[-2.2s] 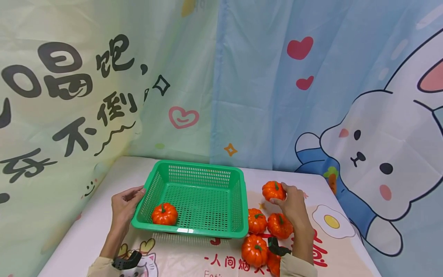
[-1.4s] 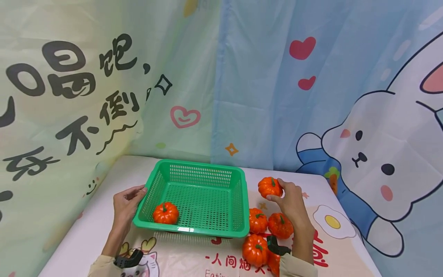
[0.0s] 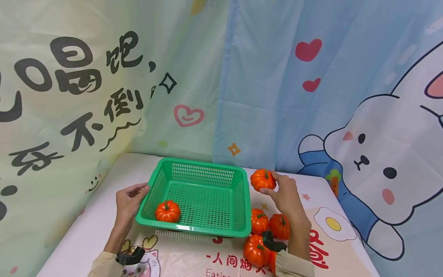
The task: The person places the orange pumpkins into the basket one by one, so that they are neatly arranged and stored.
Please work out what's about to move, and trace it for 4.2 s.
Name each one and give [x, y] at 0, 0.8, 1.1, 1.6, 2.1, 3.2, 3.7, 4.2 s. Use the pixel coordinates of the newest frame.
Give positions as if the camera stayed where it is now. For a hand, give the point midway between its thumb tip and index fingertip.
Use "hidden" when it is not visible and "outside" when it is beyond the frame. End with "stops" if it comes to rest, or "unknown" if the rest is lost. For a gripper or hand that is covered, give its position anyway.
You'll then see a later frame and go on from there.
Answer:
small orange pumpkin: [262, 180] [252, 178] [247, 178] [239, 178] [232, 180] [213, 181] [204, 181] [199, 181]
right hand: [268, 178] [258, 176] [253, 176] [246, 176] [238, 177] [219, 178] [211, 178] [204, 178]

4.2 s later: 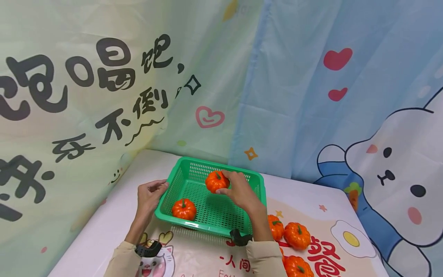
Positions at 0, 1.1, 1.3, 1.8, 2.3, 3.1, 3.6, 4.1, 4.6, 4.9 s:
small orange pumpkin: [217, 182] [208, 181] [207, 179] [205, 181] [202, 181] [197, 181] [194, 184] [193, 187] stops
right hand: [223, 180] [213, 183] [212, 182] [209, 183] [206, 182] [202, 181] [199, 182] [198, 185] stops

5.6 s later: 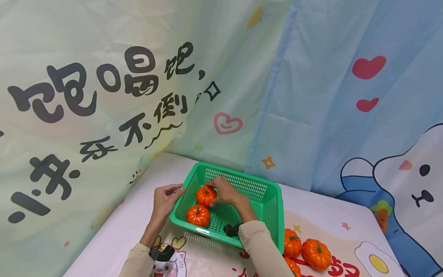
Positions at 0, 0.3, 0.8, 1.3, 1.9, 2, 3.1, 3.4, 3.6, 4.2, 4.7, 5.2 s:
right hand: [212, 194] [212, 192] [213, 187] [220, 185] [240, 185] [244, 186] [286, 199] [295, 205] [296, 211] [293, 227] [291, 233] [290, 236]

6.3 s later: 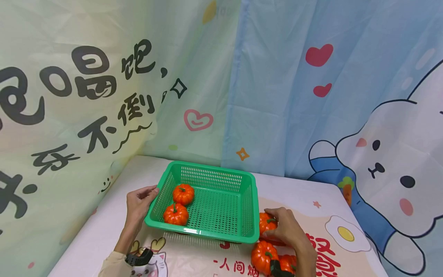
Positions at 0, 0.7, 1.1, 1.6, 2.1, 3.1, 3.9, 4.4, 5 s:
small orange pumpkin: [267, 225] [271, 221] [271, 221] [273, 219] [276, 217] [276, 215] [271, 212] [269, 210] [264, 207]
right hand: [266, 219] [270, 216] [271, 215] [274, 214] [277, 213] [277, 210] [272, 207] [270, 205] [265, 203]

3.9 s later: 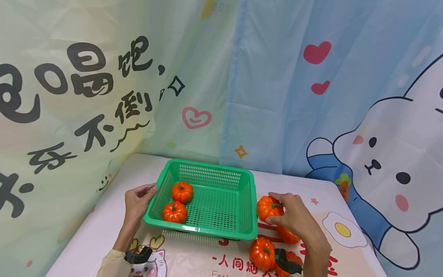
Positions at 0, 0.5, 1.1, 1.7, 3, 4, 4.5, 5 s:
small orange pumpkin: [269, 209] [267, 207] [263, 205] [254, 205] [237, 207] [221, 212] [214, 214] [208, 216]
right hand: [270, 204] [268, 203] [263, 200] [255, 200] [237, 204] [221, 210] [215, 211] [209, 214]

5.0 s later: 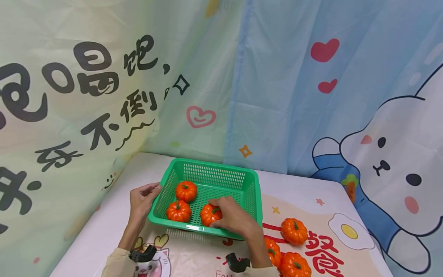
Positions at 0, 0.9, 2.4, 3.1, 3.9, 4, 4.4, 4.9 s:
right hand: [213, 214] [207, 214] [207, 214] [212, 209] [228, 203] [231, 203] [247, 200] [267, 201]

